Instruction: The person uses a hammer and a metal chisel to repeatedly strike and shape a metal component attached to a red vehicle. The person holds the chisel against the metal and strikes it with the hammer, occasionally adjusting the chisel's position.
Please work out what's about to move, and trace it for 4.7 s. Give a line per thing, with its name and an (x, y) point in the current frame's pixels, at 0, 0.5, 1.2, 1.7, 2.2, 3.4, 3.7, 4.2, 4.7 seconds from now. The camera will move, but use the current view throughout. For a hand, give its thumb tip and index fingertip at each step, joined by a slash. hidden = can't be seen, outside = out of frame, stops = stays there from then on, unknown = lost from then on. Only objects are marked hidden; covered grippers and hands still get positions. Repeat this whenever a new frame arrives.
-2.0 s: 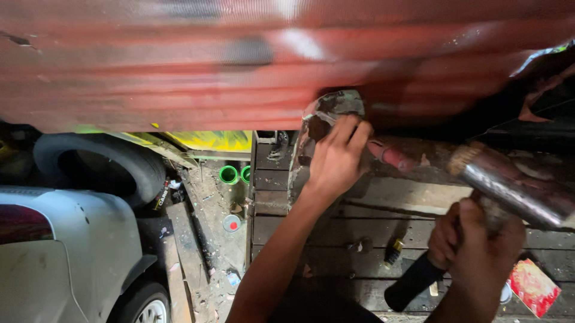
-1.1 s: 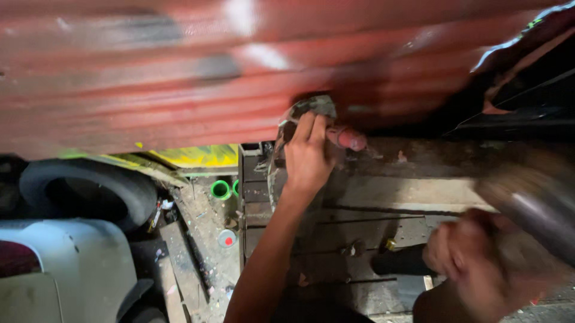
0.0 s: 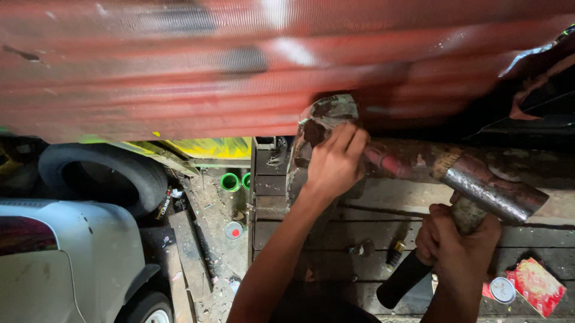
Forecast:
steel hammer with black grip: (468, 214) (519, 235) (466, 208) (451, 208) (444, 180) (479, 166) (531, 164) (487, 164) (529, 171)
red-handled metal chisel: (369, 153) (357, 138) (370, 152) (383, 129) (371, 118) (367, 117) (368, 121) stops
left hand: (358, 153)/(363, 136) (353, 146)/(356, 128) (360, 163)/(368, 136) (374, 131)/(373, 120) (361, 130)/(370, 109) (357, 126)/(366, 112) (364, 128)/(368, 115) (365, 132)/(366, 121) (366, 128)/(373, 117)
right hand: (433, 205)/(447, 207) (479, 231)/(501, 225) (430, 200)/(445, 199) (421, 202)/(435, 201) (426, 183)/(432, 174) (455, 171)/(468, 163) (470, 158)/(488, 146) (454, 169)/(465, 167) (495, 173)/(511, 156)

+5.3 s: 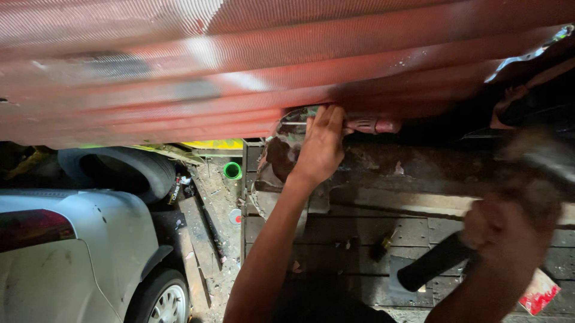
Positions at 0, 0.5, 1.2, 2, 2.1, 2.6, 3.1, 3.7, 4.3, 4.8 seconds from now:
steel hammer with black grip: (526, 197) (526, 195) (413, 170) (479, 188) (479, 186) (444, 142) (487, 163) (502, 148) (445, 153) (408, 169)
red-handled metal chisel: (344, 125) (343, 126) (310, 119) (340, 114) (342, 116) (317, 111) (347, 111) (343, 104) (283, 101) (284, 117)
left hand: (338, 134)/(342, 121) (340, 132)/(341, 123) (310, 129)/(306, 102) (340, 119)/(337, 111) (338, 122)/(340, 112) (317, 124)/(320, 101) (347, 116)/(346, 104) (334, 112)/(338, 93) (289, 109)/(292, 114) (298, 133)/(291, 113)
right hand: (498, 194)/(506, 210) (495, 192)/(502, 191) (393, 179)/(400, 177) (446, 197)/(461, 182) (453, 196)/(464, 184) (415, 152)/(422, 137) (449, 169)/(463, 147) (446, 157)/(458, 136) (413, 160)/(428, 144) (384, 177)/(393, 165)

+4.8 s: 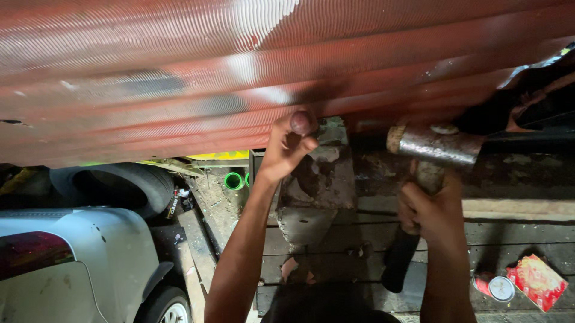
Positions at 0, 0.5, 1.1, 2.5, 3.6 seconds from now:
steel hammer with black grip: (429, 177) (402, 199) (400, 255) (385, 256) (442, 281)
red-handled metal chisel: (301, 127) (313, 180) (329, 173) (338, 172) (340, 170)
left hand: (316, 143)/(307, 124) (326, 179)/(315, 174) (328, 181)/(331, 169) (335, 176)/(346, 161) (334, 176)/(348, 154)
right hand: (404, 185)/(413, 172) (380, 205)/(386, 200) (382, 253)/(388, 235) (374, 244)/(381, 224) (396, 251)/(397, 248)

